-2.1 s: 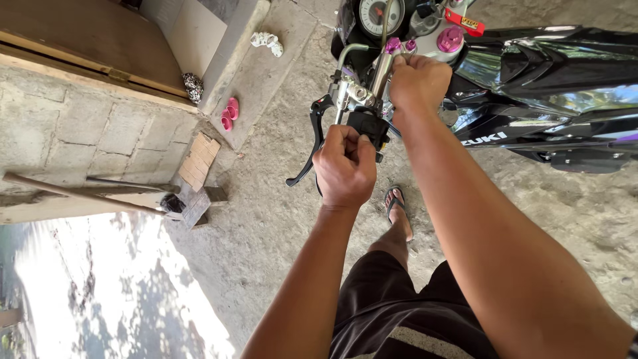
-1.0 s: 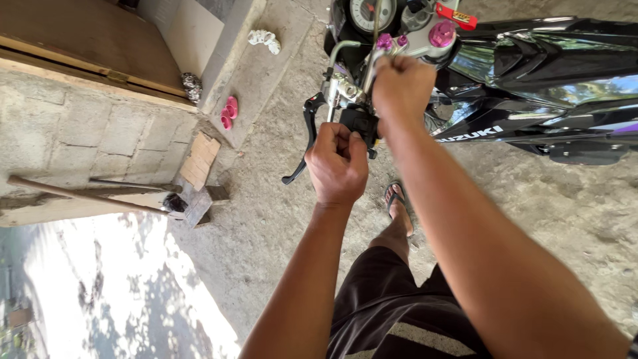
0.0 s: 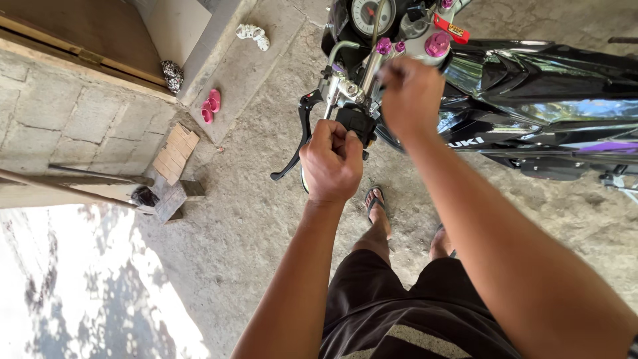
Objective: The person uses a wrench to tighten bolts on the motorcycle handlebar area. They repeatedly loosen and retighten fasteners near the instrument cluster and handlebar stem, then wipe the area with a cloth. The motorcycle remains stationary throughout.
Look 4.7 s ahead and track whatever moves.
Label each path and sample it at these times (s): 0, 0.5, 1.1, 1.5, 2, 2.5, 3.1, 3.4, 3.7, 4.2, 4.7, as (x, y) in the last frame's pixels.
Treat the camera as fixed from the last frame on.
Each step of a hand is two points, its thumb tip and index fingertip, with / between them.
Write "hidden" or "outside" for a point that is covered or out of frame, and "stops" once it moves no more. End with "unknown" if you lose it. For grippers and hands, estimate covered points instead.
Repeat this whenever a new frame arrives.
small white cloth wad: (383, 76) (414, 16) (380, 38) (376, 36) (373, 60) (381, 71) hidden hidden hidden hidden hidden
left hand: (350, 134)/(345, 139) (353, 115)/(353, 119) (327, 56)/(329, 45) (369, 38)/(364, 32) (314, 144)/(308, 141) (324, 146)/(314, 152) (325, 139)/(311, 151) (328, 139)/(319, 148) (330, 140)/(321, 149) stops
right hand: (386, 68)/(384, 67) (415, 28)/(417, 27) (386, 37)/(377, 30) (382, 39)/(372, 36) (379, 47)/(368, 62) (390, 45)/(383, 68) (390, 59)/(385, 75) (389, 62)/(386, 76) (390, 63)/(390, 76) (389, 62)/(383, 83) (390, 66)/(387, 83)

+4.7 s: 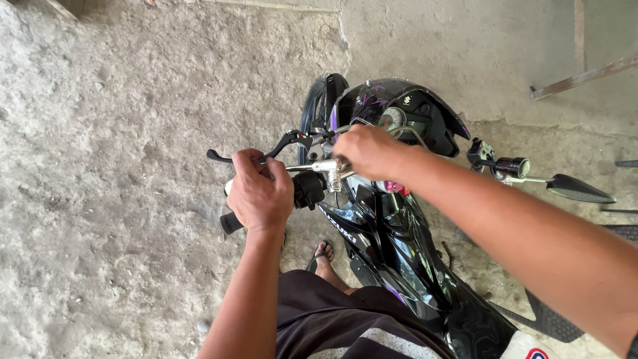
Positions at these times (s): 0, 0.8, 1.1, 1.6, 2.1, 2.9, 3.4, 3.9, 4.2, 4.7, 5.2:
right hand: (355, 157)/(343, 161) (366, 152)/(350, 155) (367, 152)/(351, 156) (362, 157)/(350, 162) (358, 159)/(342, 163) (359, 159)/(346, 165) (368, 156)/(351, 160) (356, 158)/(346, 163) (354, 158)/(348, 164) (368, 158)/(357, 160) (357, 156)/(344, 161)

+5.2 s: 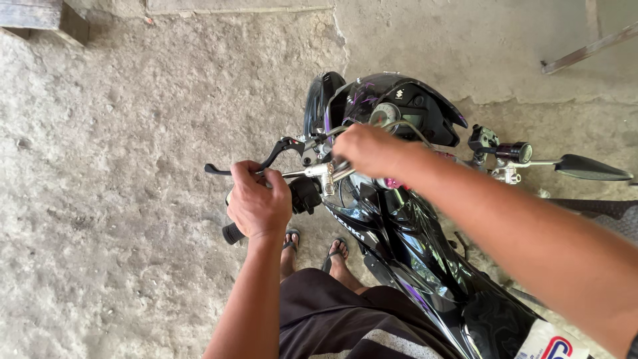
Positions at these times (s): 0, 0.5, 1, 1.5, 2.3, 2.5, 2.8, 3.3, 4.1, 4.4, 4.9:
right hand: (349, 155)/(337, 160) (350, 153)/(338, 161) (362, 155)/(350, 160) (352, 156)/(339, 163) (353, 155)/(342, 161) (362, 151)/(348, 157) (366, 151)/(352, 157) (352, 151)/(338, 158) (350, 155)/(332, 156) (352, 158)/(338, 160) (355, 157)/(344, 162)

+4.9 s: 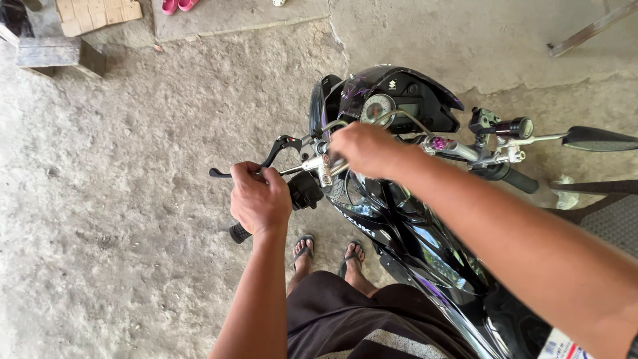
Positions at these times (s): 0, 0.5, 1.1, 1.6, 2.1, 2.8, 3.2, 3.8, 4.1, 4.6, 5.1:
small white cloth wad: hidden (356, 144) (335, 212) (324, 218) (335, 228) (368, 214) (374, 208) (372, 209) (371, 208) (365, 200) (362, 211)
left hand: (262, 171)/(254, 169) (260, 177)/(256, 174) (330, 230)/(324, 216) (322, 224)/(330, 220) (327, 221)/(334, 226) (368, 235)/(366, 218) (372, 221)/(370, 210) (368, 213)/(371, 214) (362, 208)/(368, 212) (355, 202)/(361, 208) (354, 205)/(365, 212)
right hand: (353, 151)/(342, 157) (364, 145)/(353, 145) (341, 210)/(335, 202) (334, 228)/(334, 220) (337, 245)/(341, 227) (379, 217)/(384, 208) (380, 221)/(391, 196) (381, 221)/(389, 195) (375, 216)/(380, 198) (377, 198)/(369, 206) (373, 219)/(365, 202)

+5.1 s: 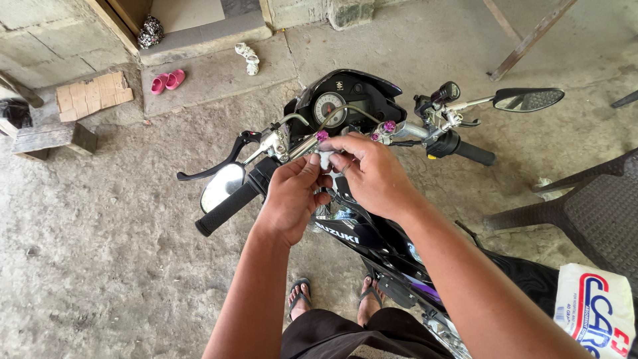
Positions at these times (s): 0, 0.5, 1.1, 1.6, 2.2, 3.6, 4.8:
small white cloth wad: (324, 158) (325, 153) (323, 166) (313, 178) hidden hidden hidden
left hand: (316, 156)/(329, 164) (314, 156)/(326, 160) (321, 173)/(329, 176) (310, 179)/(319, 185) (228, 177)/(223, 178) (221, 170)/(211, 172) (223, 170)/(209, 171)
right hand: (332, 157)/(324, 146) (321, 162)/(321, 146) (329, 173)/(331, 166) (325, 181)/(319, 172) (290, 160)/(290, 155) (291, 152)/(292, 152) (295, 161)/(293, 160)

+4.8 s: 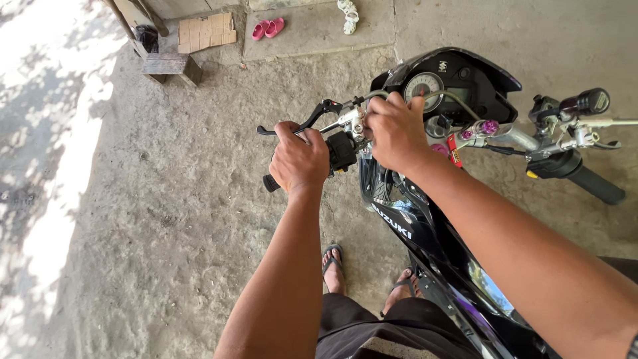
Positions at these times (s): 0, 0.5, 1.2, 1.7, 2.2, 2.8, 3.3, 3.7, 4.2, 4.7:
left hand: (306, 129)/(293, 129) (307, 130)/(294, 130) (304, 133)/(295, 131) (306, 133)/(295, 132) (308, 134)/(298, 132) (359, 134)/(345, 133) (357, 129)/(355, 127) (340, 126)/(342, 131) (354, 129)/(350, 135) (301, 115)/(314, 137)

